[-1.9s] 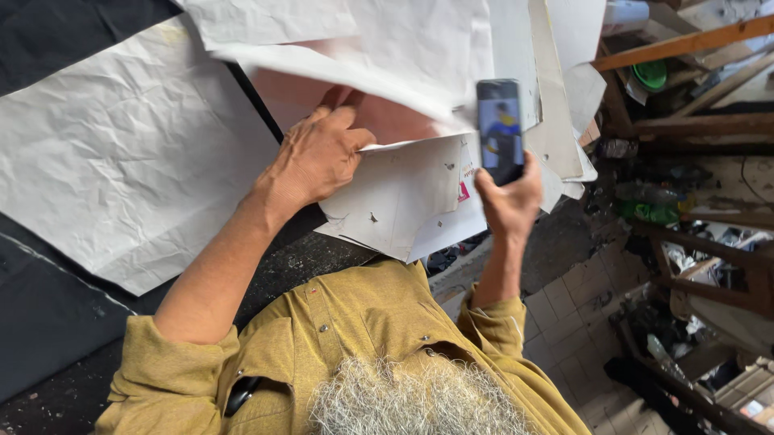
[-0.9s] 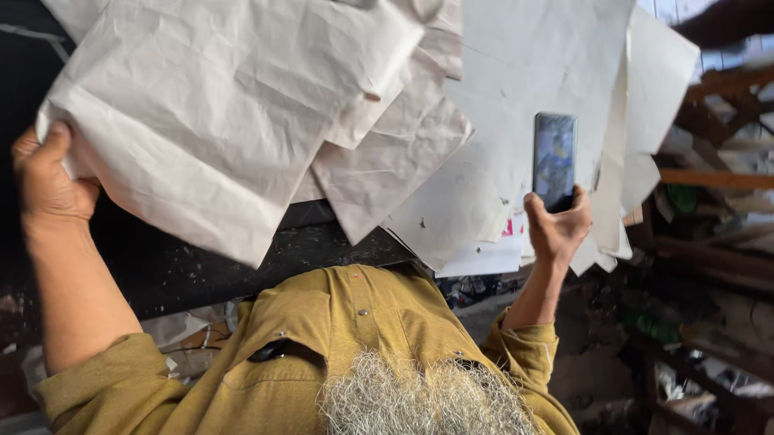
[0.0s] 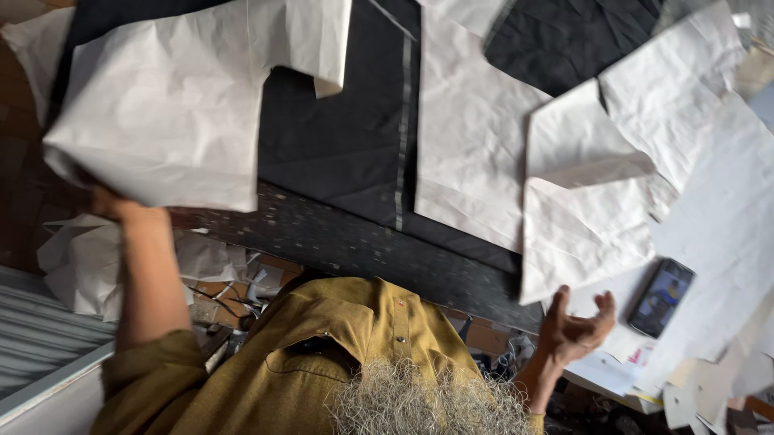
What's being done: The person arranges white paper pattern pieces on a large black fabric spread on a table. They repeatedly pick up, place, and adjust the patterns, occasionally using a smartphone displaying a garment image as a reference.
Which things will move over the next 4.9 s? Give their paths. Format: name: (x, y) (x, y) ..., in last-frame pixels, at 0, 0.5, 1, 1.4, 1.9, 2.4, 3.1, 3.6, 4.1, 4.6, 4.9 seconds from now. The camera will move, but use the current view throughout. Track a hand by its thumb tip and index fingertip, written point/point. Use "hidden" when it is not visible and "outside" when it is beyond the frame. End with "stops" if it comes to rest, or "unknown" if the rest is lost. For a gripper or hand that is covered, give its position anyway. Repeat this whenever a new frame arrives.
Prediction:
large white paper bodice pattern with hood: (181, 103) (308, 94) (330, 96) (329, 136) (315, 164) (307, 186) (299, 190) (298, 187) (292, 185) (264, 138) (306, 130)
second large white paper bodice pattern: (472, 145) (472, 145) (472, 145) (553, 135) (548, 142) (495, 143) (495, 143) (495, 143) (495, 143) (495, 143) (555, 176)
white paper sleeve pattern with folded cuff: (587, 205) (587, 205) (683, 233) (675, 195) (705, 220) (698, 254) stops
left hand: (127, 149)/(117, 150) (300, 210)/(299, 197) (347, 204)/(343, 197) (341, 216)/(332, 209) (310, 208)/(307, 206) (302, 214)/(302, 215) (294, 216)/(292, 216) (291, 214)/(290, 215) (289, 214)/(286, 213) (270, 232)/(276, 235) (235, 206)/(240, 202)
right hand: (565, 285)/(612, 286) (554, 283)/(582, 277) (557, 270)/(585, 242) (573, 212)/(576, 205) (644, 230)/(649, 221) (665, 331)/(721, 320) (691, 363)/(751, 343) (683, 361)/(731, 340) (698, 363)/(746, 342) (543, 275)/(556, 282) (561, 261)/(574, 271)

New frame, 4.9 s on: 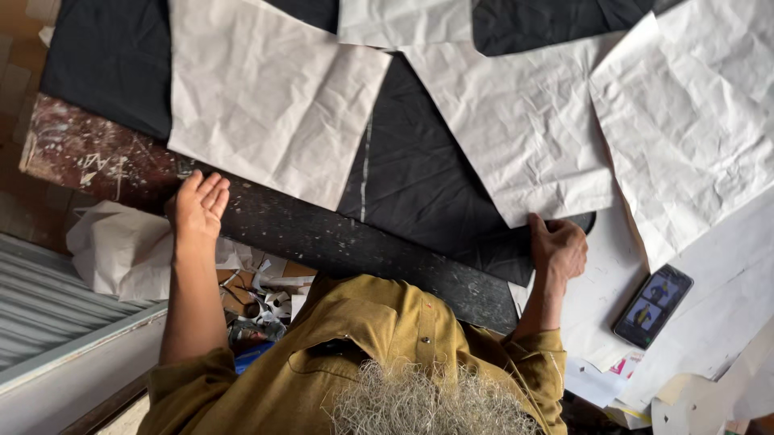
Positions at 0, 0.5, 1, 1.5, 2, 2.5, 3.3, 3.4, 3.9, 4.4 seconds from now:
large white paper bodice pattern with hood: (266, 97) (270, 92) (249, 99) stops
second large white paper bodice pattern: (526, 127) (529, 109) (522, 88) (500, 96) (465, 73) (507, 29) (507, 29) (507, 29) (439, 30) (693, 6)
white paper sleeve pattern with folded cuff: (689, 133) (689, 133) (689, 133) (683, 89) (586, 115) (581, 100) (567, 135) (567, 135) (637, 113) (682, 74)
crumpled white paper sleeve pattern: hidden hidden hidden hidden (701, 50) (701, 50) (691, 41) (693, 35) (616, 36) outside
left hand: (194, 175)/(202, 173) (190, 171)/(202, 172) (409, 168)/(412, 170) (464, 148)/(457, 148) (467, 157)/(467, 158) (470, 173)/(473, 187) (494, 176)/(513, 172) (492, 178)/(511, 175) (550, 170)/(569, 160) (370, 209)/(377, 209)
right hand: (531, 215)/(547, 226) (594, 170)/(588, 183) (561, 176)/(558, 189) (638, 176)/(654, 153) (549, 204)/(531, 188) (616, 180)/(602, 155) (690, 121)/(711, 81) (711, 95)/(717, 72) (598, 175)/(602, 144) (708, 208)/(716, 179)

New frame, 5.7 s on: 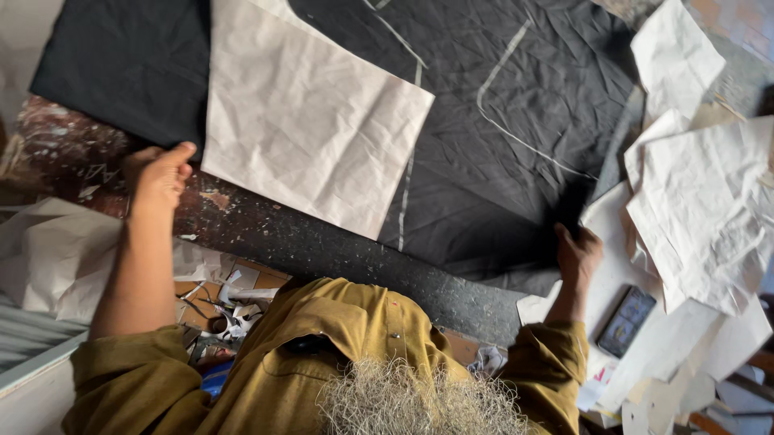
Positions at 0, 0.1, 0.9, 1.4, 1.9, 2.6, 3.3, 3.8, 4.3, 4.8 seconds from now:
large white paper bodice pattern with hood: (302, 121) (302, 121) (330, 151) (349, 125) (350, 139) (350, 120) (346, 128) (353, 113) (351, 117) (347, 125)
large black fabric with chalk lines: (453, 133) (454, 131) (387, 82) (370, 30) (406, 91) (454, 170) stops
left hand: (192, 146)/(175, 158) (198, 159)/(182, 171) (198, 60)/(194, 85) outside unknown
right hand: (558, 226)/(568, 235) (566, 229)/(579, 236) (436, 251)/(450, 253) (420, 235)/(445, 241) (409, 252)/(429, 259) (414, 228)/(431, 241) (398, 232)/(408, 239) (397, 219)/(411, 225) (397, 216)/(411, 217) (393, 219)/(404, 220)

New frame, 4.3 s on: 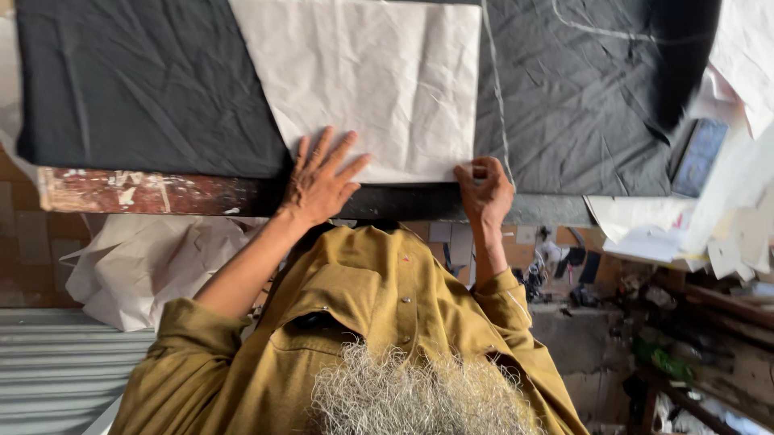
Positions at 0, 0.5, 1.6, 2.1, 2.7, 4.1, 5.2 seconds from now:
left hand: (356, 188)/(369, 160) (349, 180)/(365, 156) (371, 180)/(377, 148) (371, 182)/(376, 149) (374, 180)/(378, 147) outside outside
right hand: (460, 170)/(476, 165) (458, 176)/(470, 171) (451, 177)/(464, 173) (450, 180)/(463, 177) (424, 162)/(429, 152) (423, 149)/(419, 121) outside

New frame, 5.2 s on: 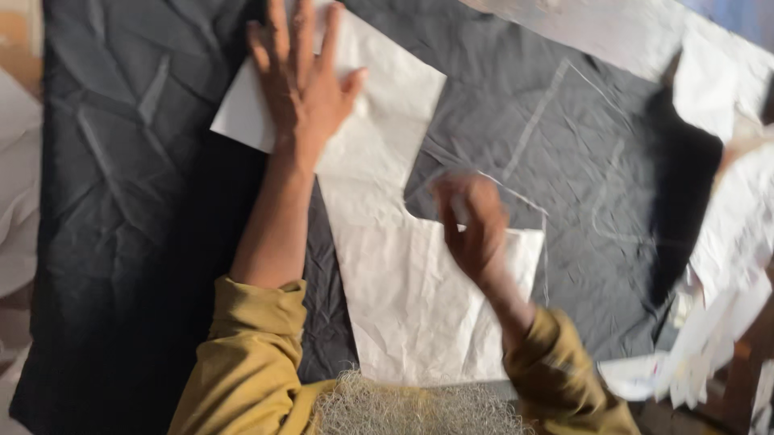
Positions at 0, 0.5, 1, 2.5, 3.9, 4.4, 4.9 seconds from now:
right hand: (444, 193)/(444, 192) (449, 295)/(450, 292) (445, 302)/(445, 299) (451, 313)/(457, 308) (637, 352)/(646, 329) (641, 355)/(649, 330) (642, 358)/(653, 338)

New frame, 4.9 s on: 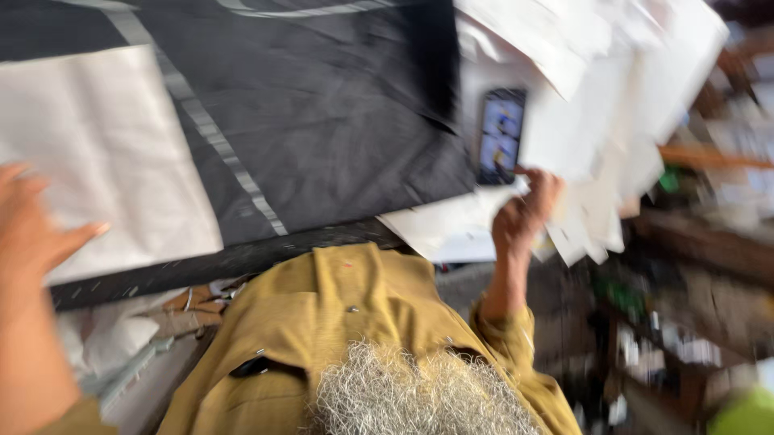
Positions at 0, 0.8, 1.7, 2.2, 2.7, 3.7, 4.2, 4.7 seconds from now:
small white tailor's chalk: hidden (273, 189) (232, 59) (229, 108) (156, 93) outside outside outside
left hand: (104, 230)/(46, 189) (152, 211)/(127, 158) (228, 188)/(218, 104) (220, 186)/(206, 87) (200, 178)/(162, 78) outside outside outside
right hand: (515, 212)/(516, 180) (272, 194)/(271, 185) (231, 61)/(235, 54) (225, 106)/(231, 105) (217, 203)/(227, 199) outside outside outside

